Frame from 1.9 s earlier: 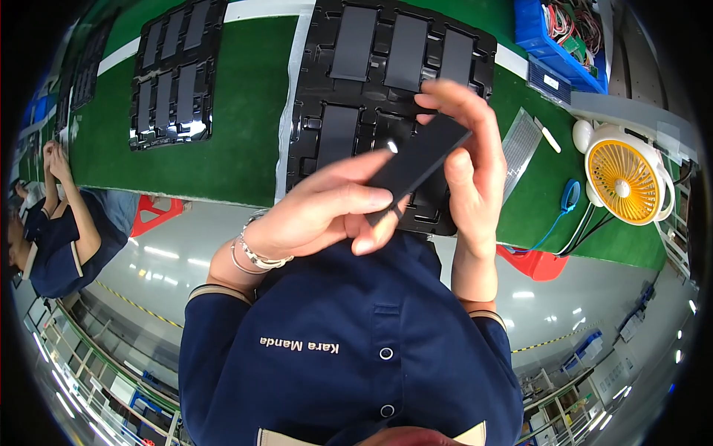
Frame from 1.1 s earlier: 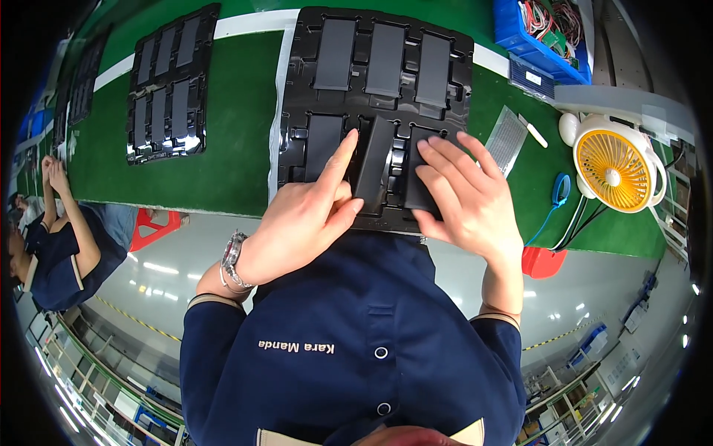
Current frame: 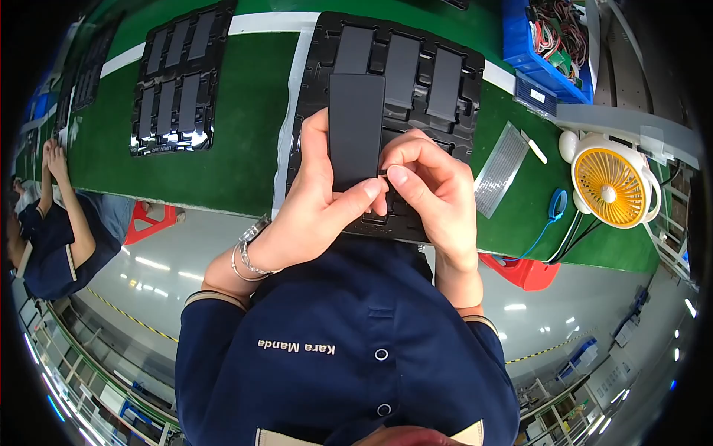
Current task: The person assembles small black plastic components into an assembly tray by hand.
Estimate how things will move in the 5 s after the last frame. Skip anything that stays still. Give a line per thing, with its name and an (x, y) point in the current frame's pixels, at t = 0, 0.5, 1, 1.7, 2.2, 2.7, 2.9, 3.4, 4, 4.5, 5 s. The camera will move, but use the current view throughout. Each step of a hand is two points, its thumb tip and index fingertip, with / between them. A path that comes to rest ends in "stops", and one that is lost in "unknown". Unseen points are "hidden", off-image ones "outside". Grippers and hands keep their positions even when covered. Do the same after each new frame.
black plastic six-slot tray: (387, 123) (387, 123) (387, 123) (387, 123) (389, 116) (224, 60) (176, 75) (178, 74) (170, 72) stops
flat black battery cell: hidden hidden (388, 166) (388, 166) (388, 166) (215, 115) (171, 111) (170, 109) (163, 107) stops
flat black battery cell: (356, 132) (360, 138) (398, 189) (455, 162) (425, 178) (269, 108) (202, 102) (194, 105) (185, 102) stops
flat black battery cell: hidden hidden hidden hidden hidden (354, 63) (354, 63) (354, 63) (334, 82) (363, 89) (376, 98)
left hand: (374, 184)/(352, 110) (371, 184)/(348, 109) (389, 182)/(430, 211) (320, 140)/(308, 101) (304, 140)/(286, 101) (154, 115)/(151, 92) (129, 117)/(129, 100) (139, 110)/(132, 103) (280, 98)/(332, 92) (377, 138)/(369, 100) (382, 152)/(363, 101)
right hand: (390, 172)/(385, 175) (383, 175)/(386, 173) (413, 142)/(418, 160) (475, 146)/(475, 131) (436, 165)/(441, 148) (486, 160)/(487, 150) (476, 148)/(473, 139) (370, 104)/(368, 77) (354, 123)/(351, 109) (393, 132)/(391, 129) (391, 142)/(389, 142)

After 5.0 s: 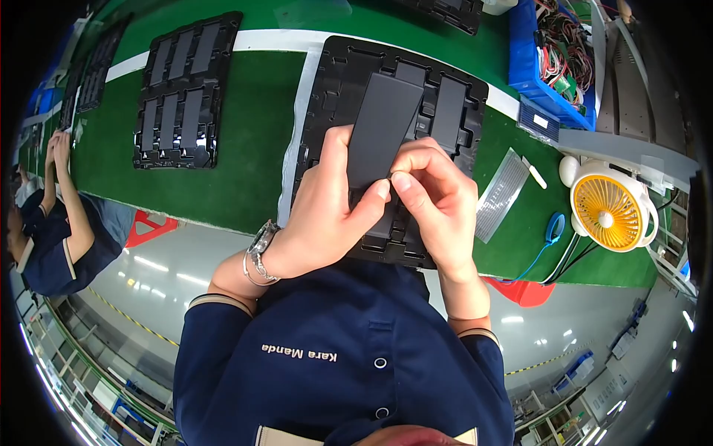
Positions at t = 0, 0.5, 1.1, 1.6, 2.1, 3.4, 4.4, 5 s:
flat black battery cell: (381, 132) (390, 184) (355, 115) (361, 89) stops
flat black battery cell: (409, 78) (409, 78) (409, 78) (429, 90) (372, 122) (404, 172) (415, 102) (415, 102)
flat black battery cell: (448, 111) (448, 111) (448, 111) (448, 111) (448, 111) (448, 111) (480, 120) (384, 112)
left hand: (385, 185)/(368, 133) (383, 177)/(405, 214) (335, 129)/(353, 105) (349, 116)/(367, 98) (364, 143)/(381, 119) (381, 159)/(426, 193) (400, 140)/(414, 119) (389, 158)/(393, 121)
right hand: (394, 177)/(392, 177) (425, 152)/(434, 151) (403, 132)/(412, 86) (443, 124)/(441, 113) (401, 160)/(400, 159) (426, 146)/(425, 125) (487, 120)/(488, 113) (416, 160)/(411, 158)

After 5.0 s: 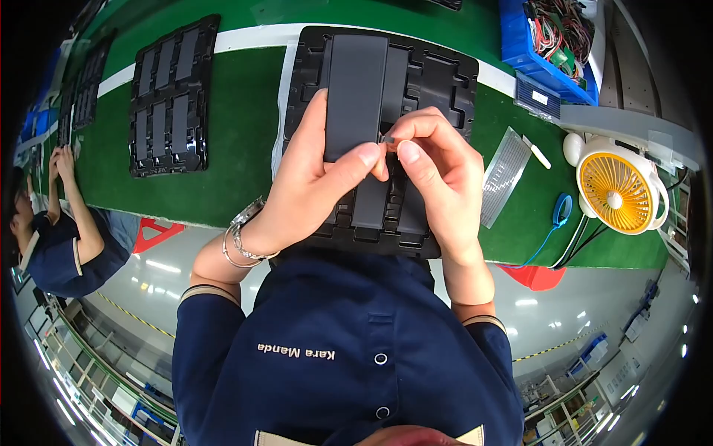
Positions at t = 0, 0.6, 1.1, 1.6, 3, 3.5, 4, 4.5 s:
flat black battery cell: (355, 98) (371, 111) (392, 166) (386, 165) (430, 97) stops
flat black battery cell: (321, 188) (321, 188) (321, 188) (321, 188) (313, 159) (344, 138) (351, 141) (384, 196)
left hand: (368, 145)/(372, 107) (375, 172)/(364, 111) (371, 166)/(395, 179) (368, 169)/(381, 170) (308, 188)/(327, 162) (359, 195)/(344, 133) (362, 196)/(346, 133) (361, 199)/(390, 195)
right hand: (398, 145)/(393, 143) (386, 165)/(390, 159) (422, 136)/(416, 124) (406, 130)/(397, 108) (381, 187)/(381, 173) (374, 190)/(373, 188) (376, 190)/(374, 191) (412, 171)/(404, 144)

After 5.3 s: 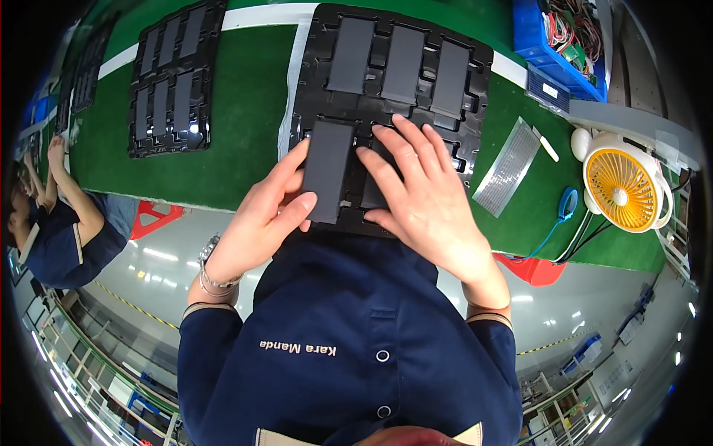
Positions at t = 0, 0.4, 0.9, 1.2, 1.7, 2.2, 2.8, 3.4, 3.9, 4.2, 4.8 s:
flat black battery cell: (328, 171) (315, 130) (300, 127) (328, 163) hidden hidden hidden (336, 155) stops
flat black battery cell: (378, 173) (388, 171) (394, 156) (419, 152) (347, 146) (343, 125) (359, 133) (393, 181) (388, 178) (388, 153) (388, 153)
flat black battery cell: (432, 189) (432, 189) (432, 189) (432, 189) (432, 189) (432, 189) (432, 189) (432, 189) (432, 189) (455, 155) (365, 141)
left hand: (309, 189)/(317, 143) (300, 189)/(361, 131) (289, 175)/(350, 117) (320, 194)/(312, 133) (314, 164)/(363, 150) (354, 178)/(348, 125) (363, 184)/(348, 134) (373, 179)/(415, 214) (368, 216)/(369, 153) (376, 194)/(392, 184) (373, 189)/(361, 116)
right hand: (379, 214)/(371, 153) (379, 209)/(396, 173) (399, 174)/(417, 154) (435, 167)/(441, 146) (363, 197)/(349, 179) (376, 174)/(375, 169) (377, 177)/(379, 174) (415, 145)/(421, 159) (428, 218)/(435, 163) (462, 182)/(466, 175) (396, 190)/(394, 181)

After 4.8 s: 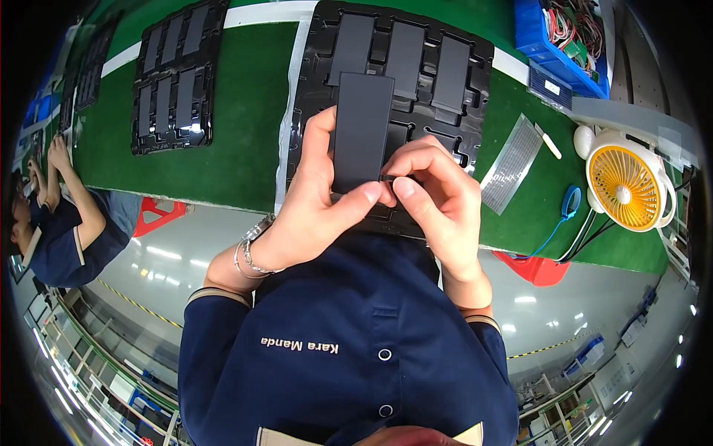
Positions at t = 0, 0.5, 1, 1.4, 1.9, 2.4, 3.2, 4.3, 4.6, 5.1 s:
black plastic six-slot tray: (396, 109) (396, 109) (396, 109) (396, 109) (396, 109) (397, 110) (319, 67) (165, 72) stops
flat black battery cell: (353, 48) (353, 48) (353, 48) (353, 48) (353, 48) (355, 45) (262, 12) (150, 51) stops
flat black battery cell: (404, 59) (404, 59) (404, 59) (404, 59) (404, 59) (408, 58) (326, 11) (169, 41) stops
flat black battery cell: (451, 74) (451, 74) (451, 74) (451, 74) (451, 74) (457, 75) (389, 16) (192, 31) stops
flat black battery cell: (334, 148) (334, 148) (334, 148) (334, 148) (334, 148) (337, 161) (248, 133) (142, 113) stops
flat black battery cell: (385, 145) (385, 145) (385, 145) (385, 145) (385, 145) (393, 169) (309, 135) (161, 108) stops
flat black battery cell: (362, 134) (365, 138) (388, 178) (390, 187) (468, 157) (437, 168) (376, 143) (182, 102) stops
flat black battery cell: hidden hidden hidden hidden hidden hidden hidden (349, 58) (363, 57) (334, 94)
left hand: (370, 183)/(358, 110) (372, 189)/(352, 109) (371, 168)/(404, 172) (383, 179)/(420, 212) (294, 129)/(281, 96) (313, 154)/(287, 107) (211, 121)/(201, 90) (138, 107)/(133, 101) (260, 111)/(308, 99) (347, 134)/(333, 82)
right hand: (394, 183)/(392, 175) (387, 182)/(388, 185) (416, 158)/(417, 127) (414, 143)/(418, 141) (501, 138)/(495, 122) (452, 153)/(449, 125) (495, 157)/(501, 128) (359, 75)/(359, 48) (370, 75)/(372, 60) (380, 132)/(381, 124)

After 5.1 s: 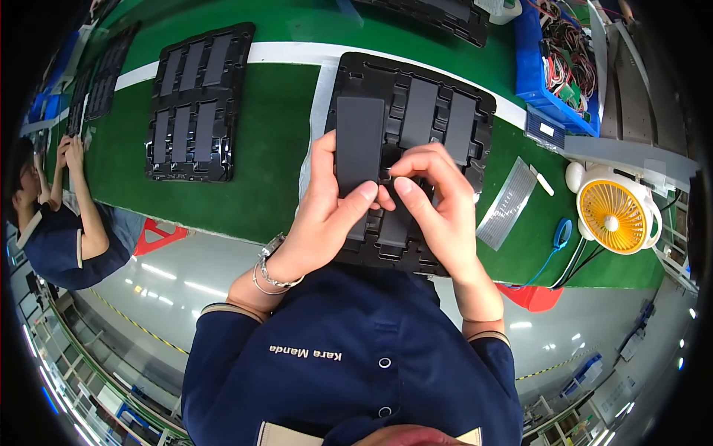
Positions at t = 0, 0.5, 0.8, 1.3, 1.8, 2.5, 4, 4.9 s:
flat black battery cell: (359, 147) (372, 152) (377, 155) (414, 199) (365, 125) (375, 106) stops
flat black battery cell: (419, 114) (419, 114) (419, 114) (419, 114) (419, 114) (370, 140) (412, 193) (414, 111)
left hand: (370, 185)/(357, 134) (386, 196)/(363, 134) (388, 200)/(369, 135) (396, 194)/(440, 229) (350, 146)/(365, 124) (363, 151)/(384, 136) (402, 189)/(441, 235) (367, 138)/(389, 102)
right hand: (398, 184)/(400, 177) (401, 190)/(399, 194) (403, 191)/(401, 193) (419, 166)/(424, 172) (417, 143)/(426, 97) (418, 185)/(424, 167) (432, 153)/(429, 167) (454, 121)/(461, 91)

